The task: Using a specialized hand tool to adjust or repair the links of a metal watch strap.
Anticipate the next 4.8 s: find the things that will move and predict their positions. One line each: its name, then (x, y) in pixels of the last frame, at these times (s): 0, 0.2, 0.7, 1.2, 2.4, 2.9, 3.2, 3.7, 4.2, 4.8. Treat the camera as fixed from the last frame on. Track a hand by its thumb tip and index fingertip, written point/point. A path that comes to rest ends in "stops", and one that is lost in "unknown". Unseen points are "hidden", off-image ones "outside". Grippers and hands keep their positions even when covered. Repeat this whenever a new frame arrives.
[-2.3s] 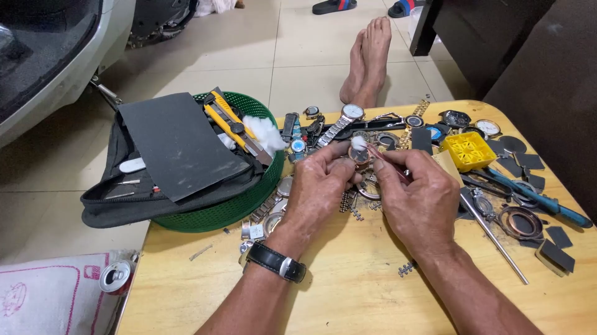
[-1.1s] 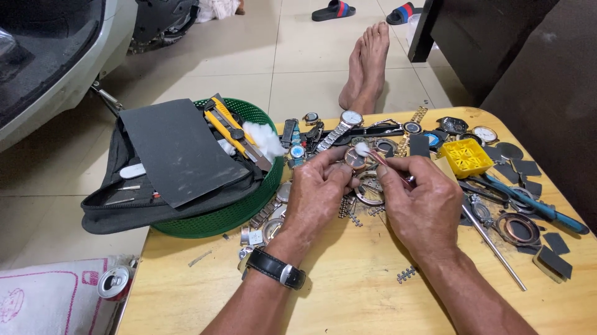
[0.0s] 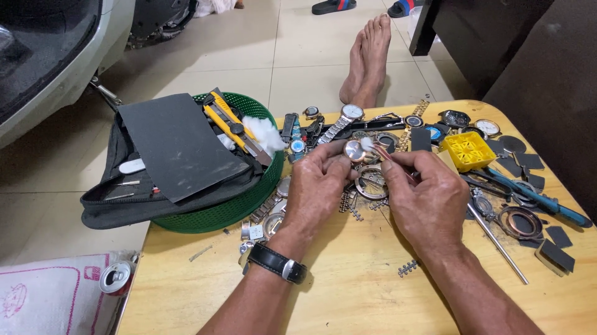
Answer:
red tweezers with cotton wad: (383, 155) (376, 160) (376, 157) (377, 157) (372, 166) (370, 163) (380, 157) (381, 159) (379, 160) (366, 166)
left hand: (343, 161)/(345, 145) (336, 157)/(336, 138) (341, 154)/(344, 142) (352, 162)/(349, 144) (340, 152)/(344, 143) (348, 165)/(350, 148) (351, 163)/(358, 148) (350, 161)/(354, 145) (347, 158)/(352, 145) (340, 145)/(342, 141)
right hand: (393, 164)/(395, 159) (385, 170)/(387, 165) (382, 166)/(385, 160) (386, 166)/(387, 163) (374, 172)/(375, 163) (371, 168)/(371, 162) (382, 166)/(385, 158) (384, 166)/(387, 159) (383, 169)/(386, 161) (372, 173)/(377, 162)

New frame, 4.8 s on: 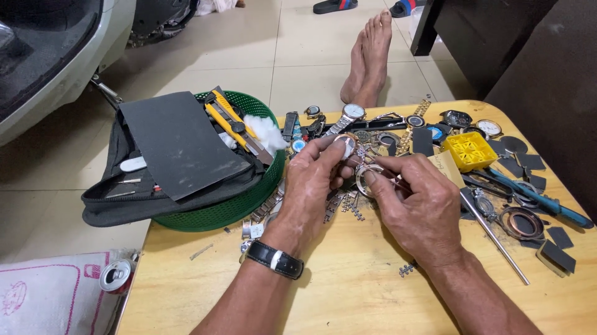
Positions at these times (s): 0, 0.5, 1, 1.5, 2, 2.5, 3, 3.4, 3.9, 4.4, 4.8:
rose-gold metal wristwatch: (345, 146) (354, 150) (353, 148) (356, 152) (356, 148) (363, 152) (349, 142) (353, 145) (347, 144) (351, 150) (354, 150)
red tweezers with cotton wad: (366, 165) (369, 165) (369, 160) (370, 156) (382, 151) (377, 155) (383, 156) (373, 159) (367, 162) (373, 159) (375, 156)
left hand: (340, 144)/(342, 140) (351, 146)/(353, 142) (343, 158)/(345, 140) (348, 161)/(350, 145) (346, 158)/(348, 140) (351, 162)/(354, 142) (341, 153)/(342, 137) (345, 150)/(347, 139) (342, 147)/(342, 138) (343, 158)/(347, 142) (346, 164)/(347, 144)
right hand: (372, 172)/(377, 161) (369, 171)/(369, 162) (375, 165)/(375, 160) (376, 163)/(376, 159) (391, 161)/(391, 155) (383, 164)/(384, 158) (392, 167)/(394, 162) (378, 166)/(380, 162) (375, 171)/(379, 158) (378, 169)/(380, 162) (382, 162)/(383, 157)

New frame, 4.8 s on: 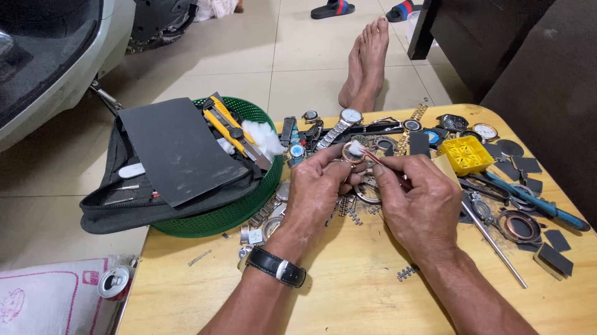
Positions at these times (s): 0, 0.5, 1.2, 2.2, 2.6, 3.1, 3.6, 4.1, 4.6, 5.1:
right hand: (382, 165)/(382, 160) (387, 163)/(387, 158) (387, 168)/(388, 163) (379, 168)/(380, 163) (376, 170)/(379, 166) (376, 176)/(379, 170) (384, 169)/(388, 163) (378, 171)/(384, 165) (377, 174)/(380, 168) (382, 171)/(385, 167)

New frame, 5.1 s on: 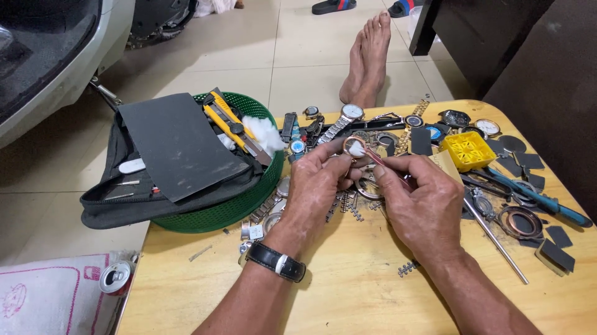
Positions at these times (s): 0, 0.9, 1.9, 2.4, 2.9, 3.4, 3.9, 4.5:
red tweezers with cotton wad: (376, 159) (371, 165) (380, 160) (387, 152) (371, 165) (382, 154) (381, 152) (379, 163)
right hand: (382, 168)/(385, 164) (375, 173)/(376, 165) (387, 168)/(390, 162) (392, 163)/(397, 156) (378, 171)/(380, 167) (389, 165)/(393, 159) (387, 163)/(392, 156) (386, 172)/(388, 165)

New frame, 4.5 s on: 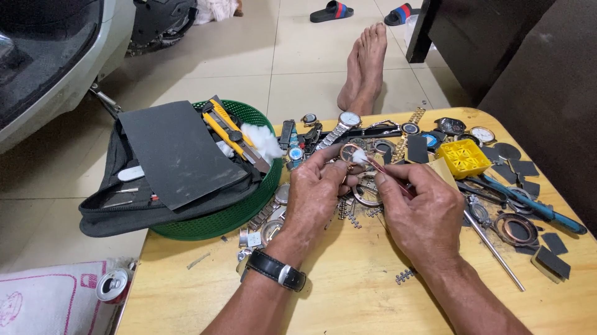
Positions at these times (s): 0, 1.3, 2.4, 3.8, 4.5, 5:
red tweezers with cotton wad: (378, 167) (386, 156) (386, 157) (380, 161) (375, 166) (380, 158)
right hand: (384, 177)/(386, 170) (394, 167)/(396, 161) (391, 168)/(395, 159) (385, 170)/(389, 165) (383, 175)/(384, 170) (388, 168)/(391, 164)

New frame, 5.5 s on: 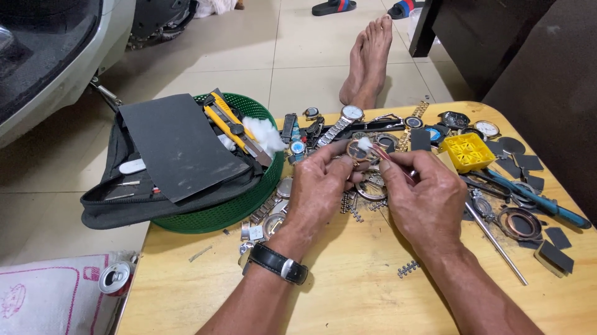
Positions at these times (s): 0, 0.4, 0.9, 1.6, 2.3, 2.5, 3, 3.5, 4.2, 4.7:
rose-gold metal wristwatch: (358, 152) (356, 153) (359, 156) (357, 153) (347, 144) (347, 144) (359, 151) (350, 145) (346, 159) (344, 156)
red tweezers with cotton wad: (382, 154) (380, 157) (372, 159) (382, 154) (375, 162) (374, 161) (382, 154) (395, 150) (374, 158) (383, 155)
left hand: (344, 161)/(346, 145) (343, 162)/(345, 145) (346, 166)/(349, 149) (346, 161)/(348, 143) (337, 154)/(340, 140) (339, 155)/(339, 141) (348, 160)/(349, 144) (338, 156)/(342, 139) (338, 151)/(353, 152) (329, 151)/(348, 156)
right hand: (389, 164)/(393, 160) (389, 167)/(392, 164) (379, 167)/(382, 164) (390, 163)/(392, 159) (381, 171)/(385, 166) (380, 169)/(383, 164) (386, 163)/(392, 157) (400, 160)/(404, 155) (382, 166)/(384, 162) (388, 166)/(392, 162)

